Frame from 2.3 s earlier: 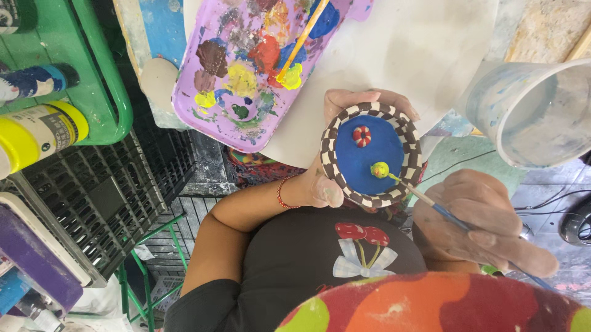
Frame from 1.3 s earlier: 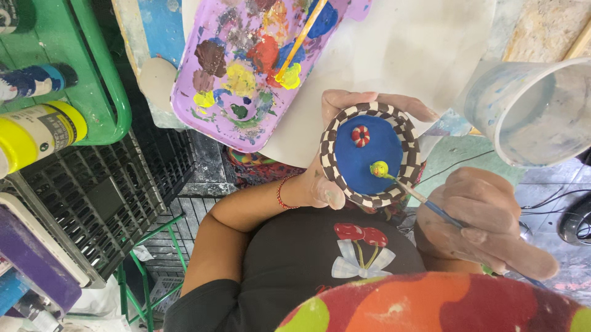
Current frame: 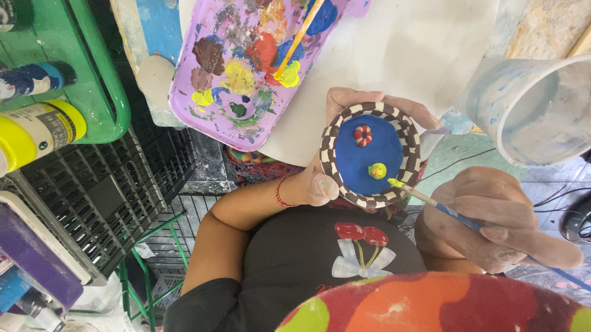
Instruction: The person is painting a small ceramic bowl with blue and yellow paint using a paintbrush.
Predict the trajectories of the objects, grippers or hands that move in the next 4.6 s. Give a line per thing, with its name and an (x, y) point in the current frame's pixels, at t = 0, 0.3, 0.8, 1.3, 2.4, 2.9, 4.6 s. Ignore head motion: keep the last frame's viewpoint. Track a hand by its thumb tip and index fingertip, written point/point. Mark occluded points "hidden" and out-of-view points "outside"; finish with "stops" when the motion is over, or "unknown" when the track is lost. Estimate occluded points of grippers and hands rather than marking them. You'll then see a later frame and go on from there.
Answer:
blue-handled paintbrush: (486, 231) (481, 222) (484, 222) (471, 236) (478, 233) (483, 226) (474, 223)
left hand: (327, 188)/(374, 96) (324, 186)/(372, 95) (330, 188)/(375, 93) (335, 192)/(377, 94) (335, 193)/(376, 97) (329, 184)/(382, 96) (308, 119)/(384, 103)
right hand: (469, 231)/(502, 220) (496, 231)/(503, 227) (513, 215)/(504, 213) (463, 218)/(535, 240) (429, 210)/(493, 227) (435, 209)/(483, 217) (470, 217)/(475, 211)

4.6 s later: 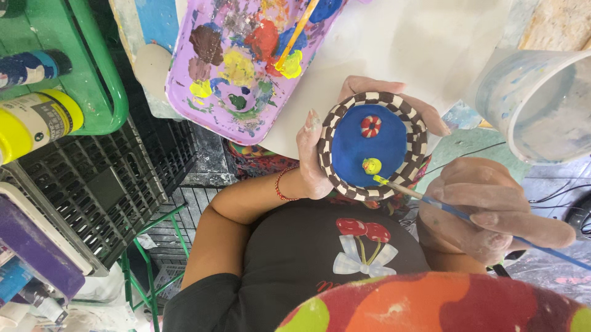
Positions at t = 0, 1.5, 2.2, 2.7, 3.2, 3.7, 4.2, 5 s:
small checkered ceramic bowl with blue interior: (372, 146) (375, 146) (376, 145) (380, 144) (381, 144) (382, 145) (381, 146) (392, 146)
blue-handled paintbrush: (480, 222) (471, 237) (497, 216) (484, 219) (482, 227) (463, 234) (462, 238) (457, 235)
left hand: (313, 115)/(392, 98) (313, 115)/(402, 87) (315, 114)/(395, 98) (324, 117)/(396, 95) (323, 118)/(397, 98) (328, 139)/(391, 98) (337, 155)/(382, 100) (344, 128)/(415, 86)
right hand: (477, 216)/(482, 210) (490, 255)/(492, 234) (502, 213)/(500, 194) (487, 203)/(487, 198) (501, 222)/(489, 209) (460, 231)/(503, 234) (458, 227)/(558, 274) (472, 254)/(531, 254)

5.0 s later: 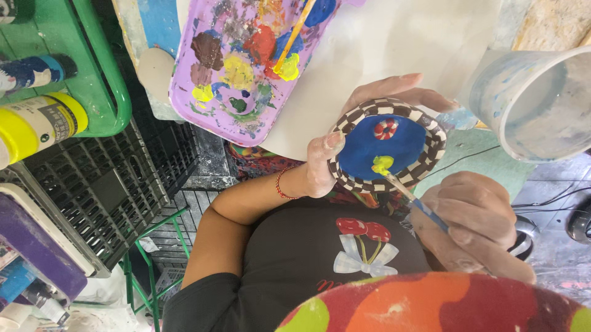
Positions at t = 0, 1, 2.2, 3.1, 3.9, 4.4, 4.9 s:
small checkered ceramic bowl with blue interior: (386, 146) (386, 149) (372, 138) (374, 135) (371, 133) (376, 131) (377, 129)
blue-handled paintbrush: (452, 234) (476, 237) (480, 188) (482, 205) (476, 187) (487, 196) (496, 185)
left hand: (338, 128)/(408, 87) (317, 135)/(409, 91) (321, 83)/(402, 100) (326, 79)/(412, 100) (321, 72)/(416, 104) (328, 78)/(403, 101) (322, 97)/(388, 97)
right hand: (467, 253)/(524, 252) (459, 223)/(489, 224) (490, 185)/(492, 173) (511, 212)/(548, 185) (494, 179)/(503, 169) (514, 188)/(537, 172) (519, 181)/outside

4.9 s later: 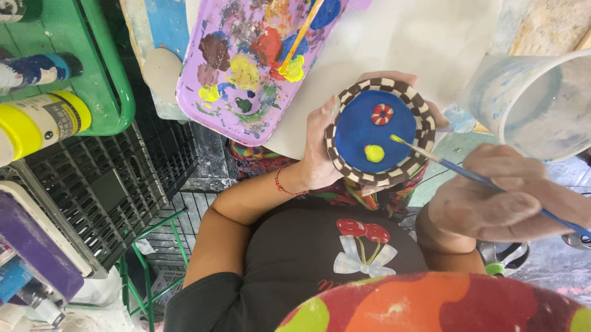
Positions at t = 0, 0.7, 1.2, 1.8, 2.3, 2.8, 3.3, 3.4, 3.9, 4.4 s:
small checkered ceramic bowl with blue interior: (380, 131) (378, 123) (378, 126) (393, 136) (395, 135) (396, 135) (395, 136) (394, 135) (378, 135) (378, 135)
blue-handled paintbrush: (494, 187) (498, 193) (504, 192) (510, 191) (519, 187) (519, 191) (487, 219) (477, 215) (468, 224) (455, 227)
left hand: (326, 100)/(390, 101) (358, 166)/(362, 65) (371, 194)/(351, 76) (435, 183)/(390, 126) (435, 179)/(398, 131) (434, 177)/(406, 131) (432, 177)/(408, 136) (433, 177)/(404, 136) (433, 174)/(355, 104) (435, 165)/(359, 95)
right hand: (516, 183)/outside (524, 183)/(585, 191) (539, 202)/(544, 179) (510, 219)/(514, 196) (537, 204)/(525, 184) (518, 211)/(525, 192) (482, 216)/(508, 197) (466, 214)/(490, 196) (485, 242)/(495, 220) (451, 237)/(474, 222)

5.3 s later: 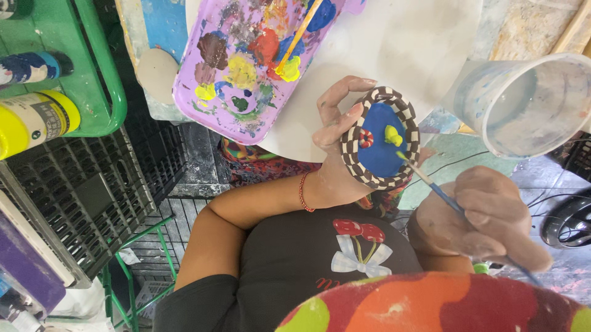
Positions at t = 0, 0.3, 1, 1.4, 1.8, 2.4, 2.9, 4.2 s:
blue-handled paintbrush: (466, 218) (463, 209) (438, 221) (449, 226) (438, 221) (491, 214) (479, 214) (457, 219)
left hand: (428, 150)/(354, 109) (422, 150)/(365, 112) (421, 146)/(366, 118) (418, 151)/(369, 118) (421, 146)/(369, 118) (420, 149)/(365, 119) (417, 161)/(374, 111) (422, 151)/(380, 119)
right hand: (495, 241)/(499, 218) (482, 223)/(497, 210) (436, 223)/(454, 218) (457, 240)/(461, 217) (442, 232)/(456, 219) (503, 210)/(530, 201) (483, 202)/(488, 206) (462, 220)/(478, 218)

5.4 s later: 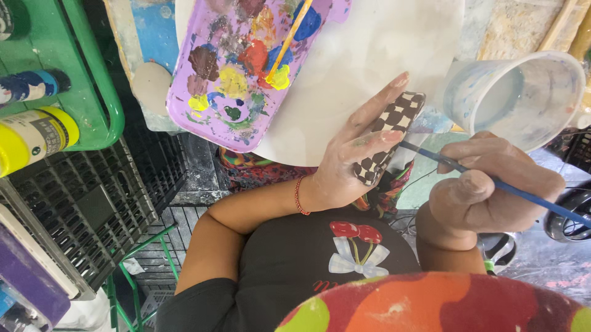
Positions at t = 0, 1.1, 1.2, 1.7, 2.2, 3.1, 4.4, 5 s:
small checkered ceramic bowl with blue interior: (389, 138) (390, 140) (390, 140) (390, 138) (388, 140) (387, 131) stops
blue-handled paintbrush: (489, 180) (472, 214) (472, 213) (493, 219) (469, 219) (476, 226) (495, 214) (502, 209)
left hand: (400, 151)/(405, 135) (404, 157)/(408, 140) (405, 155)/(409, 138) (404, 160)/(398, 132) (410, 174)/(371, 121) (415, 179)/(365, 96) stops
right hand: (479, 182)/(495, 160) (447, 201)/(474, 180) (440, 194)/(464, 176) (498, 209)/(547, 221) (486, 221)/(491, 207) (504, 213)/(510, 212) (492, 212)/(521, 197) (517, 208)/(529, 197)

